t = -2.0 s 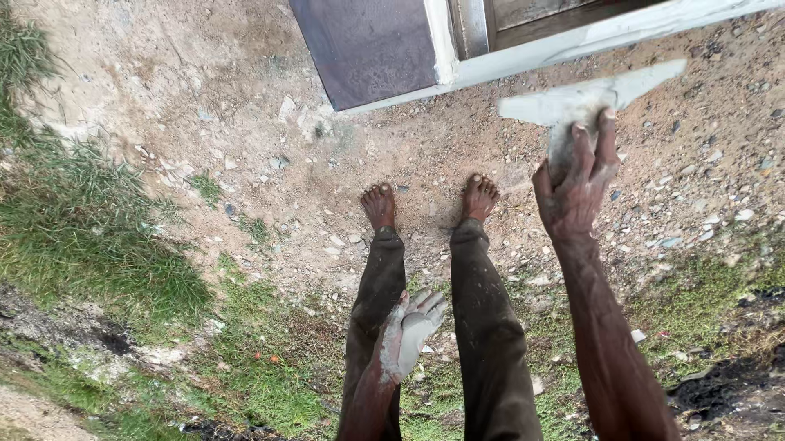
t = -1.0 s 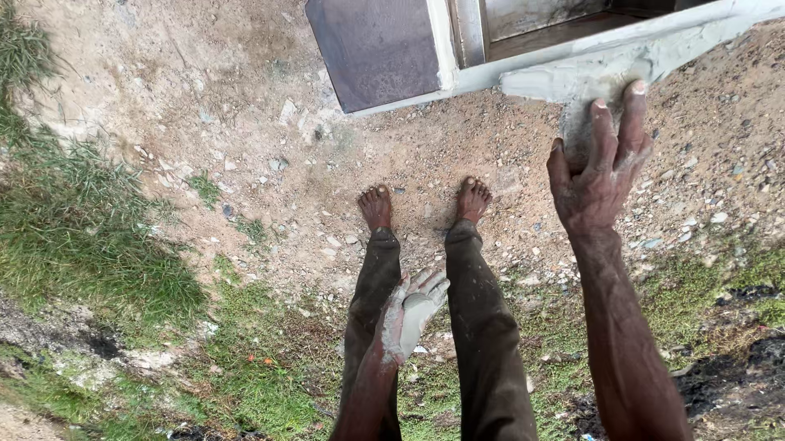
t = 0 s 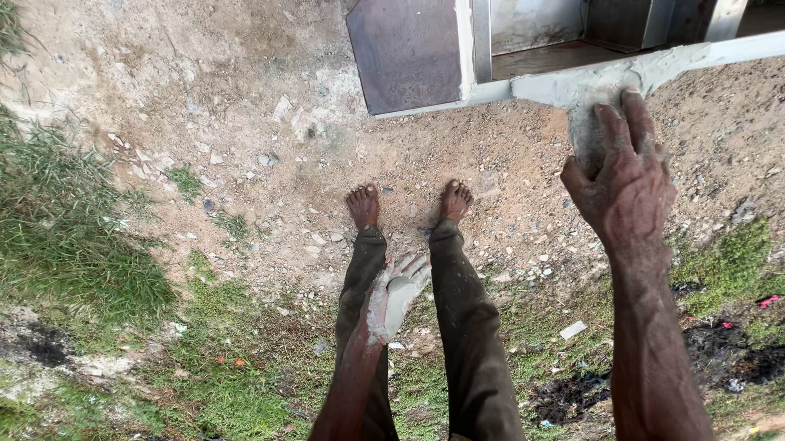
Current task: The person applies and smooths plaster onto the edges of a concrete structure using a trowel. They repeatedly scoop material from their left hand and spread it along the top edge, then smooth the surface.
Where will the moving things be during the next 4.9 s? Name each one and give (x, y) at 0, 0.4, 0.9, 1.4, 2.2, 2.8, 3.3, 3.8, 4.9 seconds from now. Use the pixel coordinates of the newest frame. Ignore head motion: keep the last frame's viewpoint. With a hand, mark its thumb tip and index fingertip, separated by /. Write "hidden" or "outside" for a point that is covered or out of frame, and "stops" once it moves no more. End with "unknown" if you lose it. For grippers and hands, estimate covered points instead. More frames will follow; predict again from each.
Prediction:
T-shaped plaster trowel: (601, 93) (571, 175) (596, 96) (556, 162) (622, 97) (598, 128) (665, 89) (608, 163) (621, 139)
left hand: (388, 262)/(416, 253) (388, 267)/(420, 253) (393, 257)/(421, 249) (396, 257)/(419, 247) (396, 260)/(421, 254) (413, 249)/(437, 243) stops
right hand: (581, 161)/(608, 108) (568, 203)/(586, 164) (577, 159)/(605, 109) (548, 208)/(556, 170) (590, 137)/(621, 114) (576, 177)/(598, 139) (631, 159)/(671, 108) (610, 189)/(616, 164) (597, 194)/(621, 154)

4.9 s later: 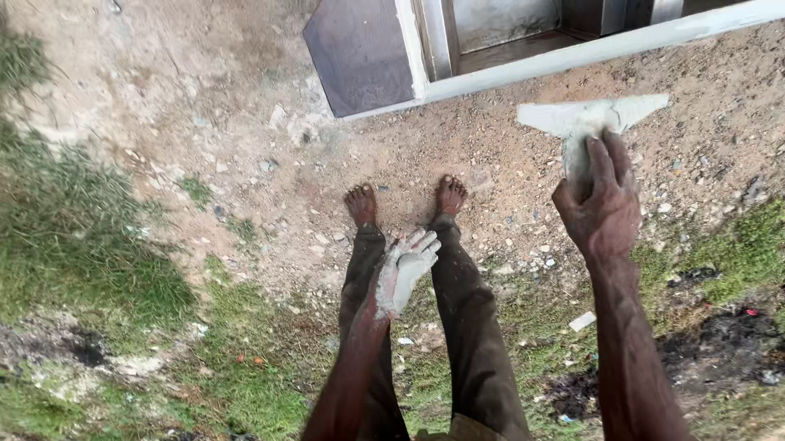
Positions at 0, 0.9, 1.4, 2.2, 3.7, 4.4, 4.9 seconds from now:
T-shaped plaster trowel: (589, 125) (540, 171) (692, 84) (495, 197) (529, 94) (533, 97) (498, 249)
left hand: (402, 242)/(427, 232) (394, 244)/(416, 227) (405, 239)/(433, 231) (345, 236)/(392, 205) (343, 269)/(377, 253) (335, 267)/(369, 253) (462, 208)/(461, 191)
right hand: (569, 181)/(591, 140) (531, 203)/(541, 168) (726, 169)/(725, 98) (521, 261)/(491, 202) (518, 155)/(533, 110) (518, 164)/(537, 114) (512, 306)/(506, 255)

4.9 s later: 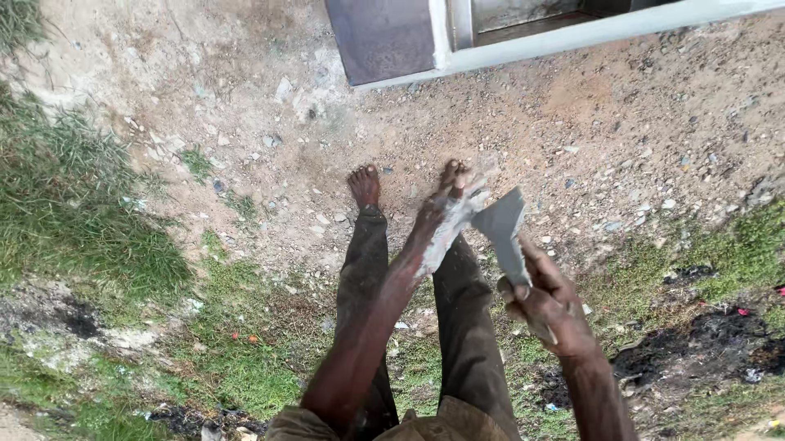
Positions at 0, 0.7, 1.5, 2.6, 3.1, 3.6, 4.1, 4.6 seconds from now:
T-shaped plaster trowel: (505, 235) (669, 79) (670, 62) (700, 47) (732, 72) (724, 44) (719, 66) (774, 49)
left hand: (472, 191)/(470, 175) (423, 225)/(442, 221) (430, 233)/(449, 232) (419, 224)/(441, 222) (431, 216)/(452, 215) (410, 227)/(433, 223) (438, 224)/(459, 222) (448, 207)/(471, 209)
right hand: (517, 292)/(513, 241) (630, 136)/(674, 96) (626, 117)/(671, 85) (669, 130)/(704, 75) (684, 145)/(729, 105) (684, 85)/(725, 65) (670, 113)/(720, 85) (712, 142)/(767, 84)

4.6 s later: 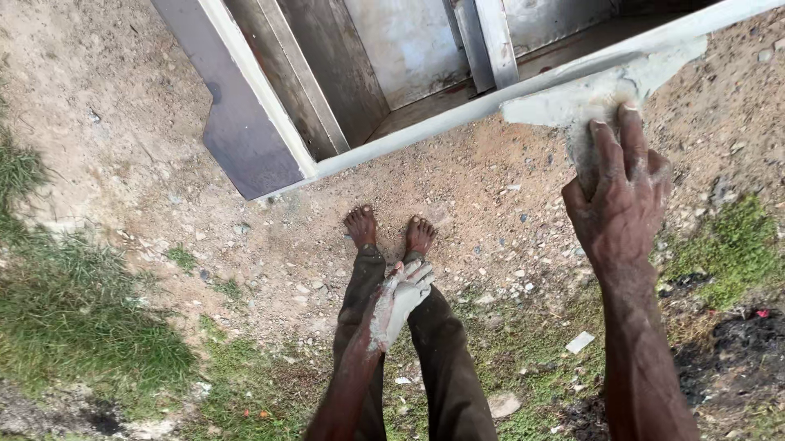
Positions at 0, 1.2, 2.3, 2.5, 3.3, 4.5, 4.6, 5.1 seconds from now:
T-shaped plaster trowel: (601, 100) (585, 96) (741, 79) (682, 97) (641, 100) (662, 77) (659, 67) (658, 67)
left hand: (394, 267)/(420, 264) (402, 261)/(426, 256) (401, 262)/(422, 254) (398, 265)/(418, 257) (417, 265)/(434, 261) (437, 258)/(456, 253) (435, 256)/(457, 248) (424, 267)/(436, 252)
right hand: (585, 183)/(604, 131) (580, 170)/(590, 114) (731, 132)/(725, 79) (656, 152)/(640, 104) (621, 141)/(642, 119) (640, 160)/(660, 115) (641, 153)/(662, 99) (637, 153)/(657, 102)

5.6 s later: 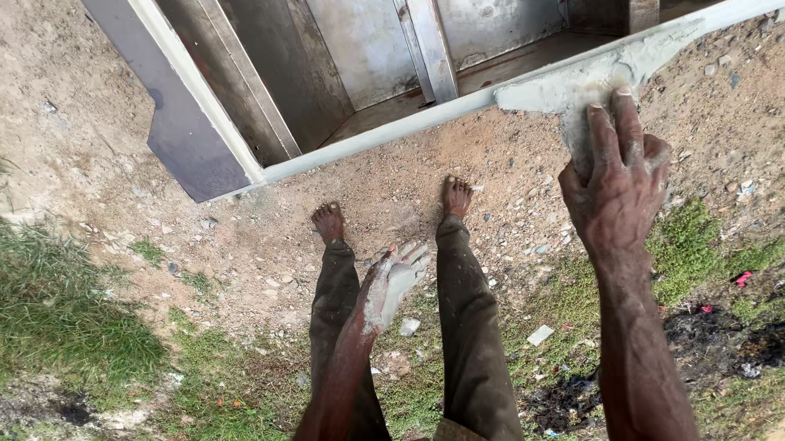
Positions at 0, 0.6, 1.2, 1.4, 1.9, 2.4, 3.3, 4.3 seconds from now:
T-shaped plaster trowel: (592, 91) (573, 146) (584, 84) (557, 154) (627, 78) (631, 84) (663, 60) (647, 68)
left hand: (391, 256)/(412, 246) (387, 247)/(415, 241) (389, 252)/(412, 240) (390, 255)/(409, 243) (403, 256)/(420, 249) (431, 251)/(449, 246) (426, 235)/(446, 233) (423, 230)/(446, 229)
right hand: (578, 168)/(596, 118) (568, 181)/(580, 156) (565, 164)/(584, 114) (560, 193)/(559, 160) (606, 116)/(632, 93) (602, 138)/(631, 110) (645, 143)/(670, 82) (630, 153)/(653, 102)

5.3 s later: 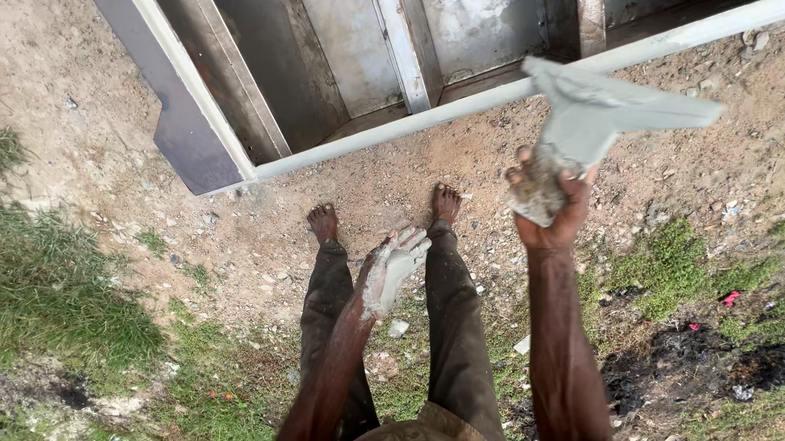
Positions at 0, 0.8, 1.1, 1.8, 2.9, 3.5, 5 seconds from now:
T-shaped plaster trowel: (584, 127) (503, 272) (671, 263) outside (776, 237) (627, 100) (665, 68)
left hand: (391, 234)/(415, 231) (394, 196)/(483, 153) outside/(746, 171) (715, 94)/outside (542, 142)/(554, 137) (452, 265)/(464, 256) (461, 253)/(480, 242)
right hand: (561, 176)/(568, 132) (510, 334)/(507, 277) (694, 327)/(653, 248) (779, 405)/outside outside/(745, 233) (589, 151)/(632, 123) (649, 148)/(678, 88)

